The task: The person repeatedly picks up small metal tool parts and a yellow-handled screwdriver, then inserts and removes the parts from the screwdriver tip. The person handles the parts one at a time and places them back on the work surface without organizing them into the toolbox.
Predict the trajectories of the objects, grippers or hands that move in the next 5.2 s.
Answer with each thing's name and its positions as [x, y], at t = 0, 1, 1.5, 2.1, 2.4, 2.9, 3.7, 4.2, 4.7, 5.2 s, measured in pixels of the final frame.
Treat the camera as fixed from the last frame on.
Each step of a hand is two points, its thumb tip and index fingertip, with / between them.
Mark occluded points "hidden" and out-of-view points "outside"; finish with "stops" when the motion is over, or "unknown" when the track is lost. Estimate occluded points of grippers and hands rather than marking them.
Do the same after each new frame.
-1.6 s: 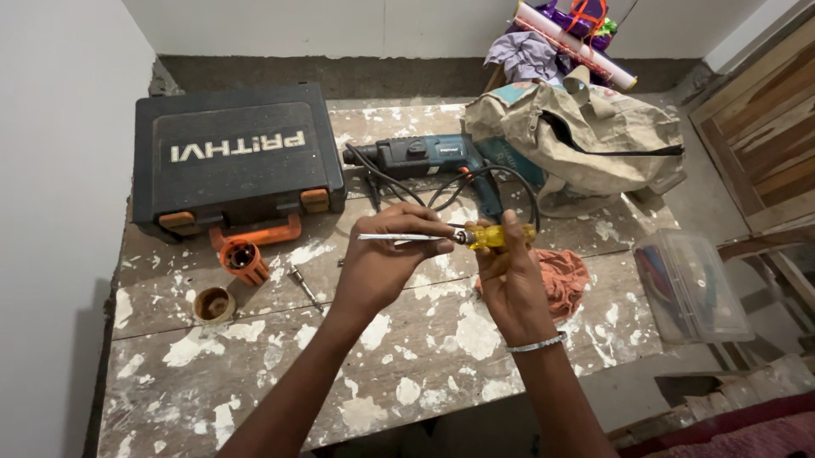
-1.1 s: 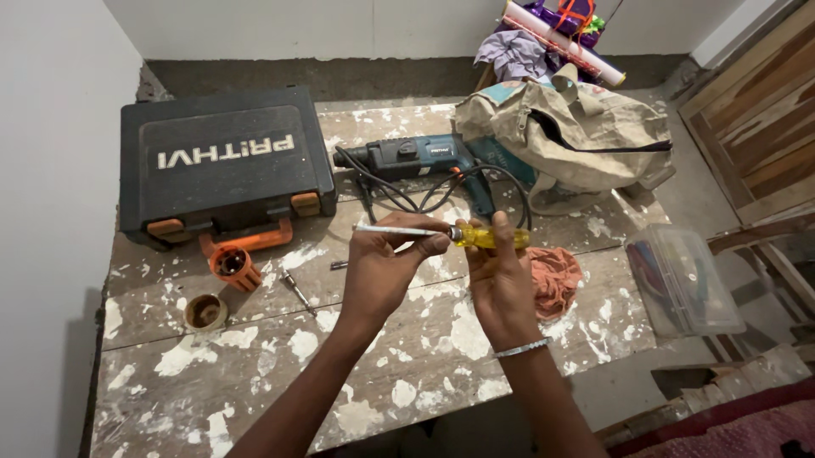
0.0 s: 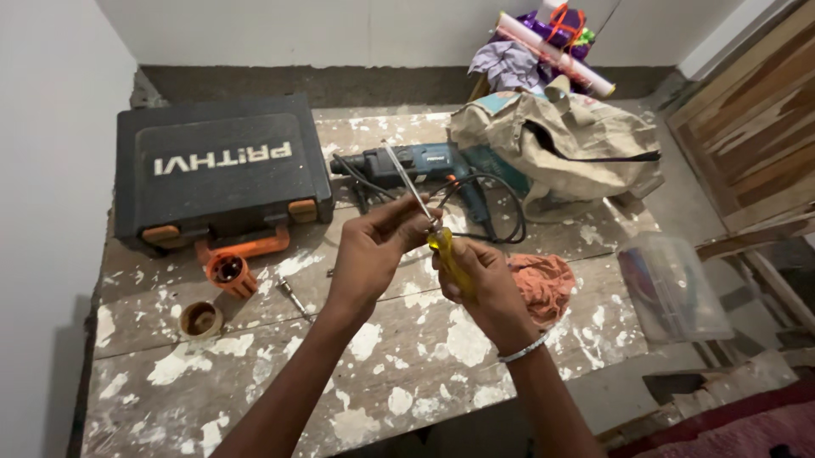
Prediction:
yellow screwdriver handle: [451, 262] [454, 269] [449, 264] [447, 264] [452, 261] [451, 262] [450, 252] [450, 260] [426, 250] [426, 301]
long metal screwdriver bit: [407, 182] [431, 176] [418, 181] [414, 184] [423, 179] [426, 174] [408, 181] [400, 189] [388, 187] outside
left hand: [423, 218]/[428, 198] [445, 237]/[464, 219] [449, 245]/[446, 221] [443, 233]/[440, 222] [443, 232]/[449, 218] [439, 229]/[457, 216] [437, 222]/[437, 213] [430, 227]/[435, 220] [386, 202]/[399, 201] [230, 35]/[249, 26]
right hand: [460, 241]/[437, 254] [450, 252]/[443, 251] [440, 259]/[438, 253] [438, 256]/[437, 253] [443, 252]/[443, 249] [446, 250]/[443, 249] [435, 252]/[442, 242] [432, 258]/[448, 246] [425, 255]/[415, 267] [430, 313]/[425, 330]

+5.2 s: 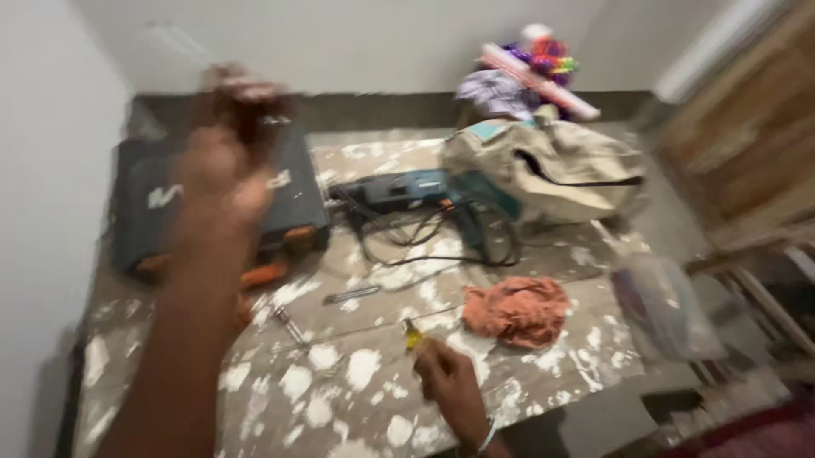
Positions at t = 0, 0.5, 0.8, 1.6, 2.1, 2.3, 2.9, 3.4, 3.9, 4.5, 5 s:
yellow screwdriver handle: [415, 340] [412, 295] [415, 294] [432, 284] [443, 286] [446, 281] [439, 282] [443, 281] [435, 286] [436, 288] [443, 279]
long metal screwdriver bit: [204, 61] [352, 191] [369, 208] [394, 239] [407, 238] [404, 239] [392, 241] [400, 237] [390, 255] [385, 256] [387, 270]
left hand: [210, 99]/[229, 89] [344, 191]/[361, 191] [359, 209]/[374, 208] [427, 263]/[415, 255] [424, 256]/[435, 242] [428, 255]/[437, 238] [418, 252]/[423, 242] [426, 244]/[438, 238] [421, 255]/[432, 249] [417, 253]/[437, 241] [433, 259]/[450, 250]
right hand: [420, 352]/[416, 369] [410, 300]/[402, 314] [414, 299]/[404, 308] [430, 294]/[419, 288] [431, 285]/[429, 279] [433, 282]/[430, 276] [426, 284]/[436, 268] [431, 281]/[442, 258] [426, 287]/[426, 309] [442, 276]/[425, 298] [442, 281]/[429, 286]

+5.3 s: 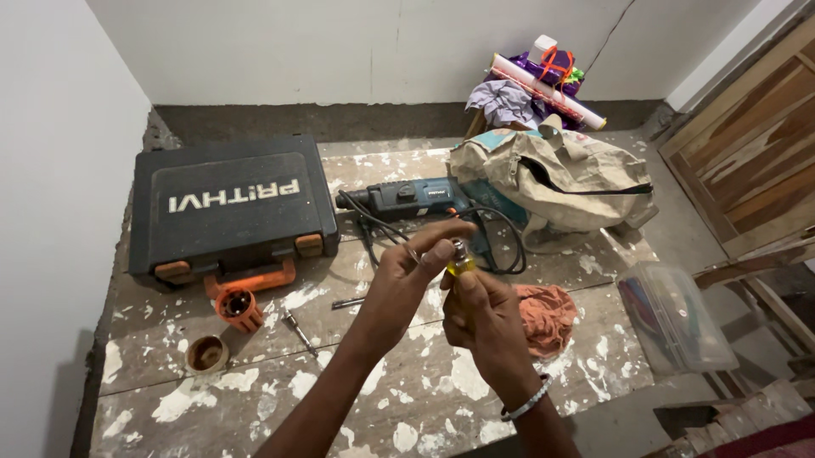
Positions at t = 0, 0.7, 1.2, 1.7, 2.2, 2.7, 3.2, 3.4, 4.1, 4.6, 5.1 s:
yellow screwdriver handle: [463, 272] [462, 275] [467, 278] [462, 284] [459, 280] [459, 267] [442, 277] [442, 258] [382, 262] [328, 253] [270, 274]
long metal screwdriver bit: [410, 252] [404, 258] [411, 254] [408, 258] [401, 252] [399, 252] [377, 250] [374, 261] [319, 259] [275, 271] [241, 292]
left hand: [447, 250]/[469, 241] [456, 252]/[463, 249] [458, 258]/[466, 257] [450, 264]/[460, 259] [446, 259]/[448, 255] [450, 257]/[450, 243] [424, 247]/[434, 238] [389, 249]/[398, 221] [314, 245]/[332, 220] [255, 281]/[266, 268] [236, 324]/[214, 300]
right hand: [471, 275]/[450, 296] [468, 275]/[445, 290] [479, 274]/[451, 295] [472, 277]/[445, 299] [469, 273]/[442, 296] [459, 273]/[444, 287] [452, 264]/[427, 288] [431, 266]/[423, 278] [360, 270]/[361, 278] [307, 261]/[317, 276] [257, 282]/[271, 271]

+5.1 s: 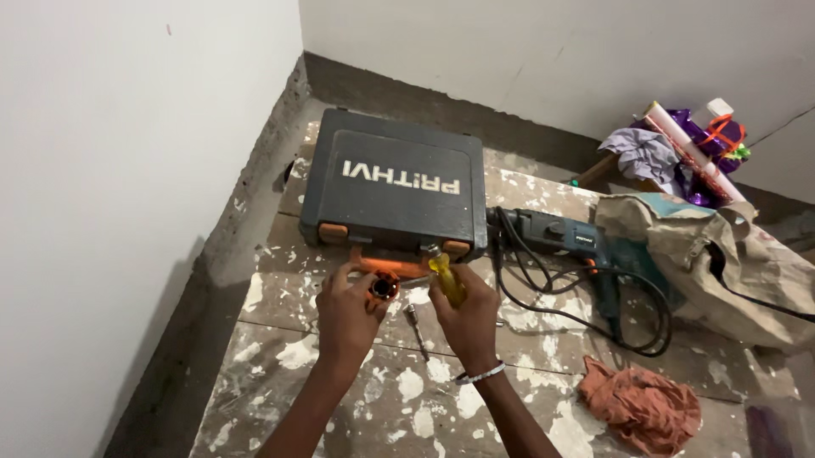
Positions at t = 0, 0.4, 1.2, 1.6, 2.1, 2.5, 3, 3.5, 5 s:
yellow screwdriver handle: [446, 276] [420, 270] [417, 263] [412, 261] [437, 272] [489, 297] [585, 349] [603, 360] [659, 387]
long metal screwdriver bit: [413, 282] [395, 272] [394, 271] [391, 272] hidden hidden hidden hidden hidden
long metal screwdriver bit: [482, 322] [482, 322] [482, 322] [482, 322] [482, 322] [482, 322] [488, 329] [487, 329] [638, 312]
left hand: [385, 306]/[373, 275] [382, 304]/[371, 277] [386, 303]/[374, 280] [385, 302]/[376, 278] [393, 297]/[384, 275] [459, 329]/[458, 320] [463, 336]/[465, 334] [457, 339]/[463, 330] [641, 326]/[651, 324]
right hand: [432, 280]/[445, 272] [410, 271]/[419, 262] [406, 265]/[416, 254] [400, 263]/[410, 254] [426, 273]/[436, 263] [477, 295]/[490, 291] [571, 343]/[580, 346] [590, 354]/[597, 358] [644, 380]/[644, 374]

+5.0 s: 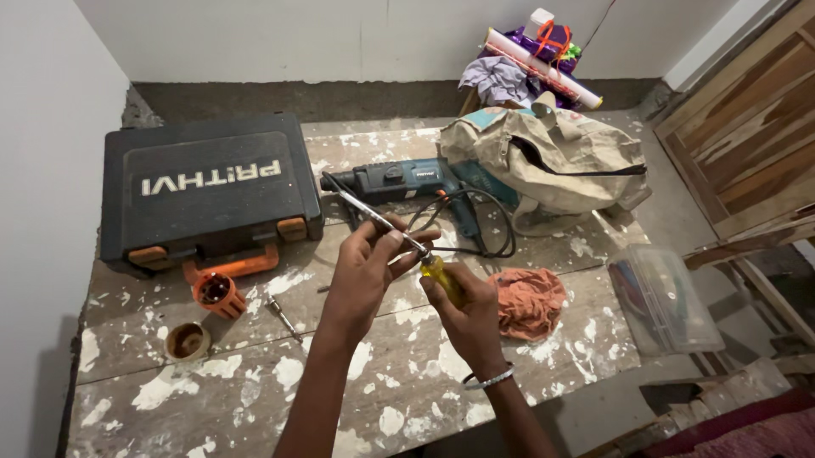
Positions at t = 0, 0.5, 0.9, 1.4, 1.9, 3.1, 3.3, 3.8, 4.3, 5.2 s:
yellow screwdriver handle: [443, 280] [455, 278] [453, 274] [458, 266] [444, 267] [442, 270] [445, 269] [444, 256] [455, 264] [452, 247]
long metal screwdriver bit: [379, 221] [389, 214] [384, 209] [398, 206] [383, 194] [414, 179] [417, 179] [379, 189] [415, 185] [430, 174]
left hand: [393, 233]/[405, 228] [410, 229]/[418, 227] [408, 227]/[419, 225] [426, 234]/[433, 227] [406, 214]/[412, 209] [428, 217]/[443, 199] [428, 219]/[443, 199] [396, 207]/[409, 196] [426, 216]/[449, 211] [439, 213]/[455, 202]
right hand: [424, 279]/[434, 274] [435, 277]/[451, 263] [435, 274]/[450, 259] [439, 270]/[451, 254] [428, 274]/[445, 250] [449, 244]/[428, 244] [449, 244]/[429, 244] [425, 258]/[439, 241] [432, 246]/[444, 226] [442, 238]/[439, 228]

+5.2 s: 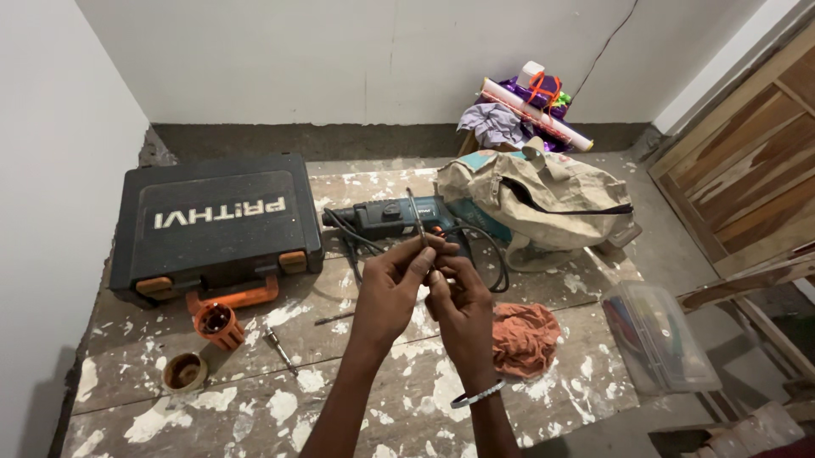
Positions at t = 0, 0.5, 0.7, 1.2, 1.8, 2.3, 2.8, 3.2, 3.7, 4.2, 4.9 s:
yellow screwdriver handle: [443, 282] [440, 284] [432, 286] [387, 308] [382, 312] [406, 293] [406, 294] [405, 296] [400, 294] [416, 296] [444, 296]
long metal screwdriver bit: [416, 218] [396, 214] [376, 233] [340, 303] [339, 312] [363, 293] [359, 301] [362, 302] [365, 304] [381, 307] [401, 306]
metal rod with socket head: [280, 350] [280, 350] [280, 350] [280, 349] [280, 349] [314, 337] [324, 309] [327, 311] [342, 315] [356, 320] [373, 317]
left hand: [430, 250]/[445, 241] [415, 243]/[434, 242] [400, 256]/[418, 257] [285, 313]/[294, 312] [299, 360]/[286, 364] [338, 340]/[338, 336] [331, 307]/[337, 298] [331, 310]/[338, 305] [347, 317]/[349, 324] [359, 321]/[362, 332] [376, 317]/[377, 312]
right hand: [434, 274]/[431, 265] [426, 277]/[421, 269] [415, 278]/[414, 277] [367, 301]/[374, 306] [361, 305]/[369, 311] [388, 285]/[397, 300] [389, 286]/[398, 304] [389, 287]/[397, 304] [385, 287]/[398, 298] [406, 283]/[419, 298] [435, 285]/[439, 292]

